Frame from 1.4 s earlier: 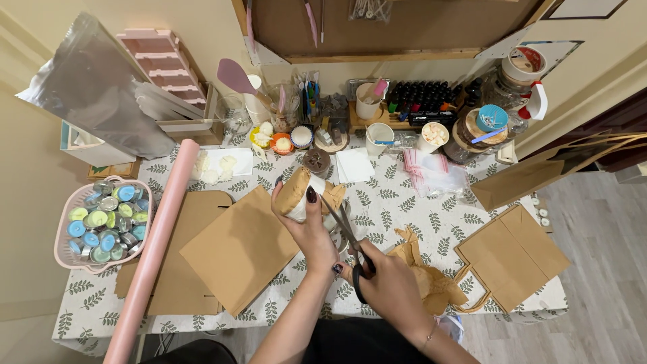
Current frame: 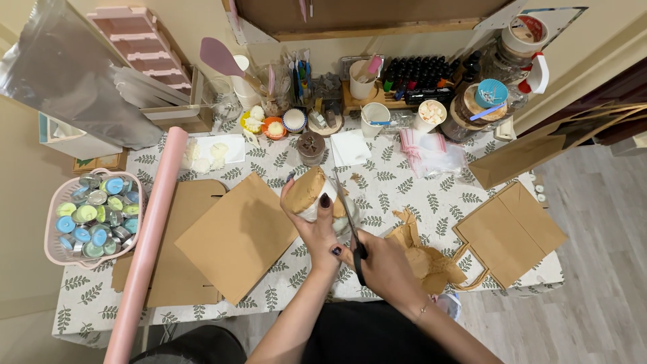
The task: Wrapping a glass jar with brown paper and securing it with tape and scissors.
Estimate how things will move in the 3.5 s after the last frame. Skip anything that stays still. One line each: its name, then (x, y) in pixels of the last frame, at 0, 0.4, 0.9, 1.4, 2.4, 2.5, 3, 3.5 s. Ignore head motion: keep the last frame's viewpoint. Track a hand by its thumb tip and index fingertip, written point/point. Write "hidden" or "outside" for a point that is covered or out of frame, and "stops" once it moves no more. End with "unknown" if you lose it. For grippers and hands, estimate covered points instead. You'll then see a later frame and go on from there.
glass jar wrapped in brown paper and white tape: (311, 196) (308, 207) (303, 220) (286, 211) (278, 192) (280, 192) (283, 207) (284, 218)
black-handled scissors: (353, 233) (377, 209) (367, 213) stops
small brown paper scrap: (356, 177) (356, 177) (356, 177) (356, 177) (326, 126) hidden hidden hidden
left hand: (323, 199)/(294, 182) (287, 198)/(291, 184) (288, 220)/(316, 195) (262, 203)/(291, 188) (253, 186)/(287, 175) (256, 189)/(287, 179) (259, 199)/(295, 187) (247, 210)/(298, 192)
right hand: (336, 249)/(355, 253) (358, 219)/(368, 230) (362, 231)/(374, 220) (372, 175)/(378, 166) (338, 179)/(338, 177) (335, 184)/(334, 182) (396, 203)/(395, 201) (362, 244)/(370, 230)

